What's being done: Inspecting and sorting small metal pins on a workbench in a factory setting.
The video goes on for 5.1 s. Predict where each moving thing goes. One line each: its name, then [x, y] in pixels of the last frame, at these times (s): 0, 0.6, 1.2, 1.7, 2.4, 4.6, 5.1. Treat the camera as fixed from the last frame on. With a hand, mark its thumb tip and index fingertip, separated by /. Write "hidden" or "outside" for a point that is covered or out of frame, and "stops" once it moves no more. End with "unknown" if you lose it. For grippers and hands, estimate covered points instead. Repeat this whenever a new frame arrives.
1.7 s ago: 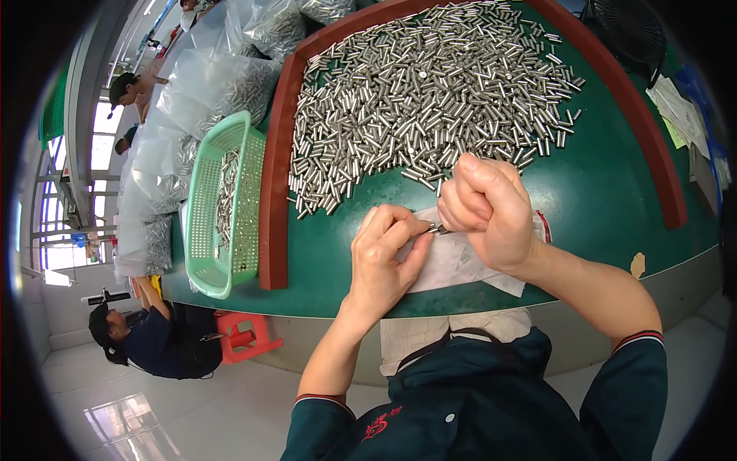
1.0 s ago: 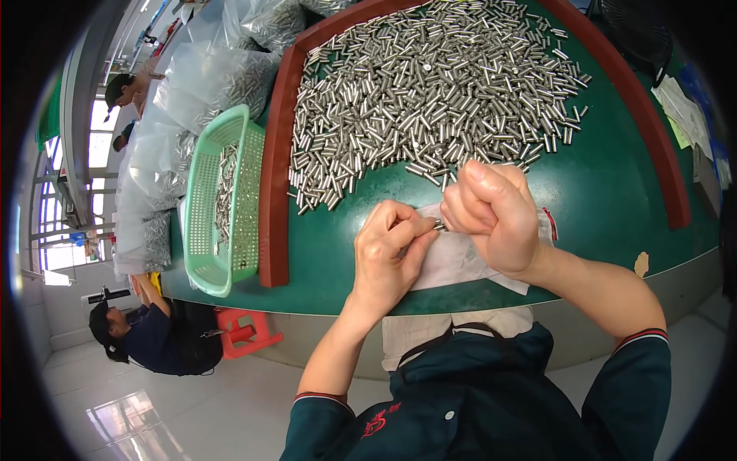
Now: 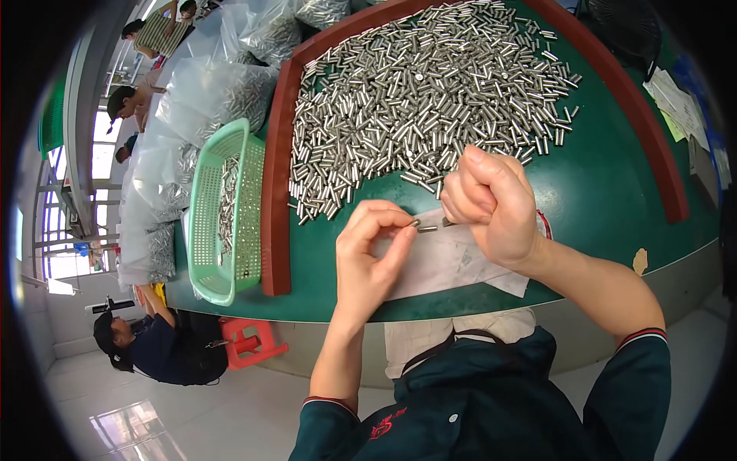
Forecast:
small steel pin: [427, 228] [427, 228] [434, 227] [432, 227] [379, 218] hidden hidden
left hand: [406, 228]/[404, 220] [375, 210]/[383, 215] [423, 235]/[418, 230] [422, 235]/[417, 232] [375, 221]/[382, 203] [421, 238]/[419, 234] [421, 239]/[416, 238]

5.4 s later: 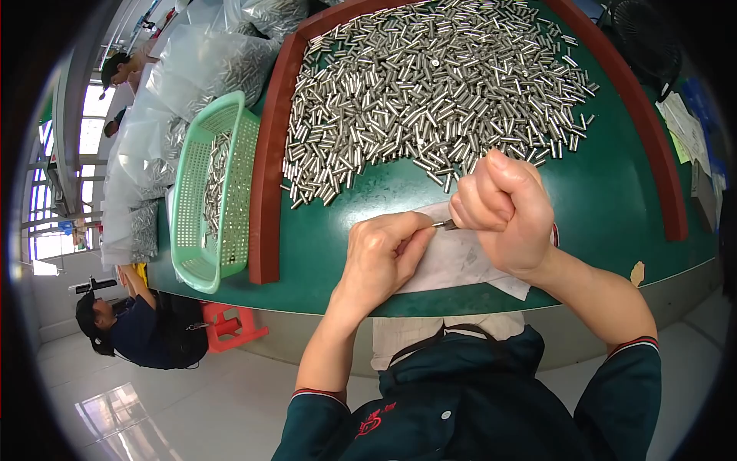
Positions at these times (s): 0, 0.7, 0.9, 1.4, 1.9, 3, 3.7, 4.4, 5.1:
small metal hand tool: [450, 225] [455, 231] [462, 232] [466, 230] hidden [466, 225] stops
small steel pin: [438, 225] [436, 225] [436, 222] [381, 209] [381, 225] hidden hidden hidden hidden
left hand: [424, 233]/[420, 231] [422, 231]/[422, 227] [421, 230]/[421, 225] [366, 211]/[369, 206] [364, 196]/[382, 200] [420, 215]/[414, 209] [432, 231]/[424, 228] stops
right hand: [490, 149]/[511, 210] [462, 165]/[488, 215] [476, 158]/[500, 211] [482, 156]/[507, 208] unknown

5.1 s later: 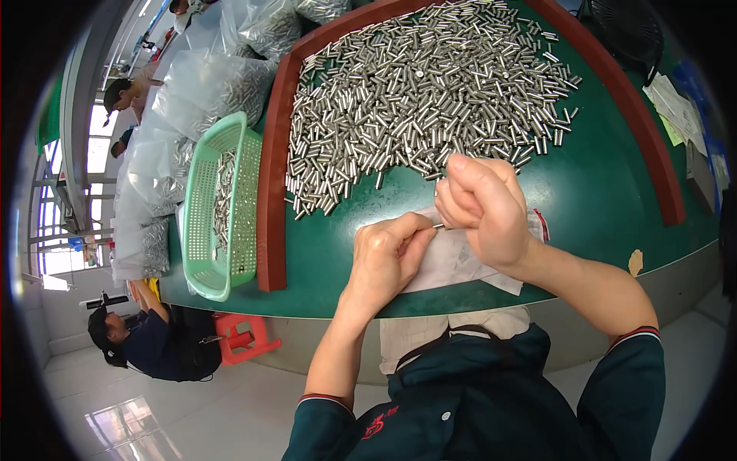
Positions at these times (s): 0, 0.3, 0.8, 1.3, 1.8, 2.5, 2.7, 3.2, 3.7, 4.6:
small steel pin: [438, 227] [426, 221] [367, 207] [363, 217] hidden hidden hidden hidden hidden hidden
left hand: [424, 233]/[420, 231] [415, 229]/[409, 229] [354, 210]/[359, 192] [331, 201]/[350, 215] [375, 186]/[362, 187] [425, 232]/[420, 232] [424, 232]/[419, 232] [425, 233]/[421, 233] [425, 228]/[422, 226] [375, 173]/[365, 172]
right hand: [452, 162]/[484, 209] [461, 153]/[489, 205] [464, 150]/[494, 202] [468, 146]/[494, 199] [466, 146]/[493, 199] [469, 144]/[497, 198] [466, 145]/[495, 200] [468, 151]/[495, 203] [446, 166]/[478, 212] [481, 147]/[508, 195]

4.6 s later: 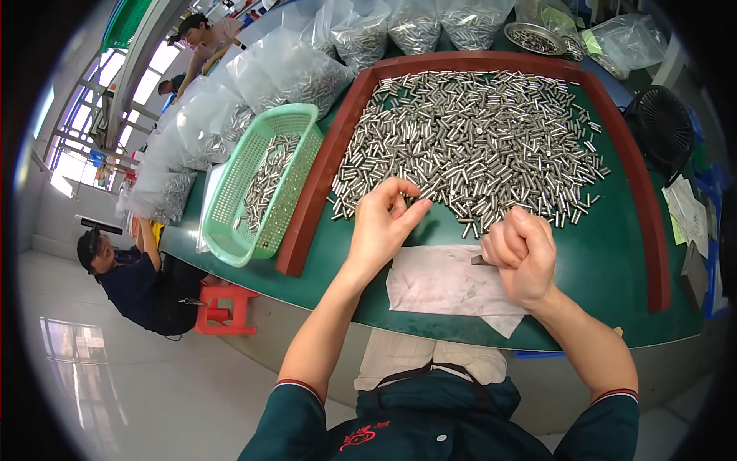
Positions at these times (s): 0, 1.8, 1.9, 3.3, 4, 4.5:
small steel pin: hidden [456, 266] [456, 266] [418, 237] hidden hidden
small steel pin: hidden hidden hidden hidden [464, 232] [461, 262]
left hand: [419, 204]/[410, 200] [447, 271]/[444, 266] [447, 271]/[444, 266] [407, 219]/[423, 231] [452, 234]/[451, 229] [448, 265]/[444, 261]

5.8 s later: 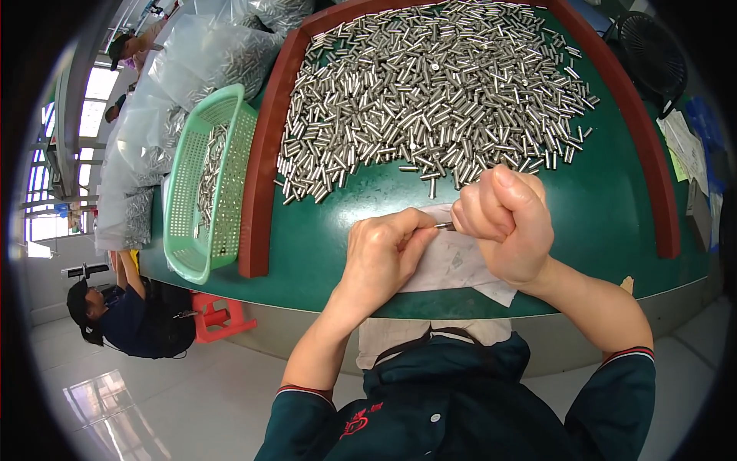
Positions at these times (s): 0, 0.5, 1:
small steel pin: [441, 226] [417, 212] [387, 189]
left hand: [424, 231]/[422, 227] [403, 221]/[400, 222] [377, 190]/[389, 184]

